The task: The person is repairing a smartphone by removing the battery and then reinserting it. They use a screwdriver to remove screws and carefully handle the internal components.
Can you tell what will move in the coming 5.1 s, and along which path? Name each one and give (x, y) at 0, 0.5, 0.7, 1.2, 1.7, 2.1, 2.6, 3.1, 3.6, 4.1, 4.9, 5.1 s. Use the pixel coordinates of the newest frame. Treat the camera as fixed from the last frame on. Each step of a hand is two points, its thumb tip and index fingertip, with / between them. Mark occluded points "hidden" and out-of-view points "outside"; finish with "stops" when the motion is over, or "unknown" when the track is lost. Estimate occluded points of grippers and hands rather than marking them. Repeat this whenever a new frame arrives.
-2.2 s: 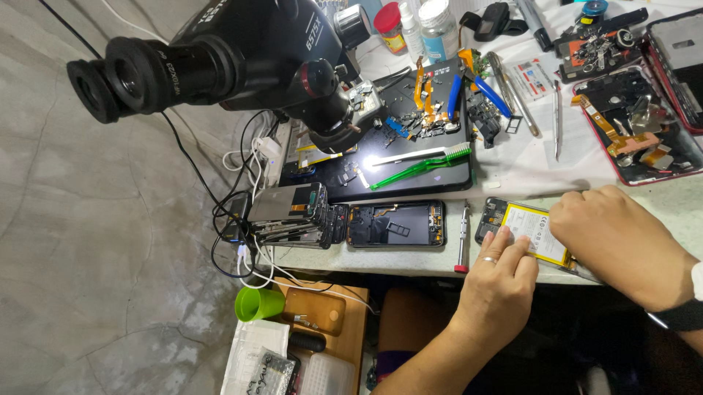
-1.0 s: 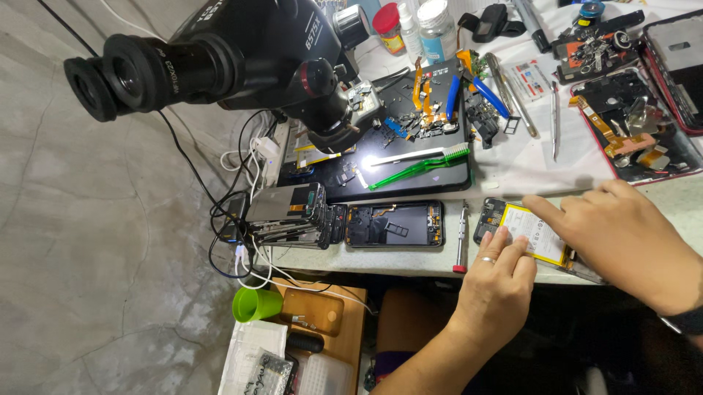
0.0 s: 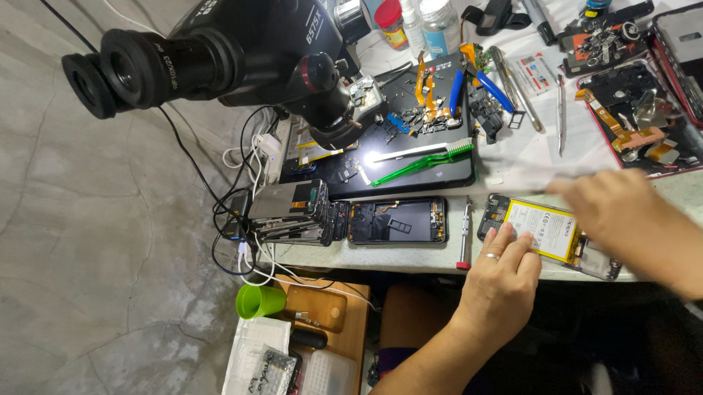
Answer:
right hand: (584, 215)/(559, 185) (586, 223)/(589, 215) (589, 225)/(587, 218) (590, 218)/(594, 220) (588, 218)/(593, 216) (587, 219)/(586, 214) (592, 225)/(585, 221) (582, 225)/(589, 226) (582, 222)/(585, 216) (579, 221)/(578, 217) (579, 221)/(584, 213) (573, 223)/(577, 216)

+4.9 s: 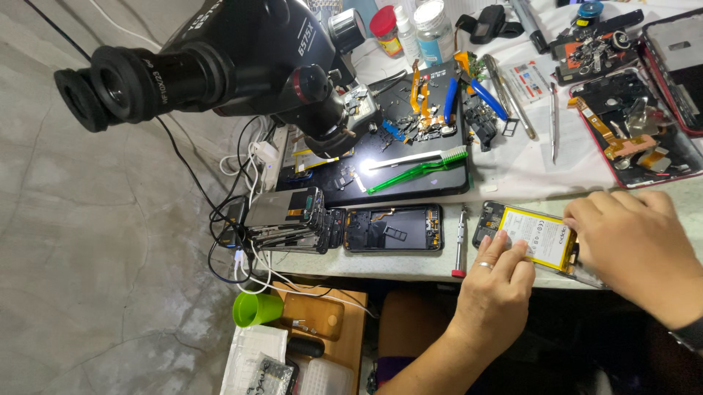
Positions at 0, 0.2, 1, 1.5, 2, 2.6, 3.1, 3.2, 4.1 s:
right hand: (573, 229)/(578, 221) (567, 231)/(572, 224) (576, 225)/(582, 221) (559, 228)/(566, 224) (572, 228)/(576, 222) (556, 229)/(561, 225) (571, 211)/(574, 209) (573, 207)/(570, 203) (557, 210)/(563, 212)

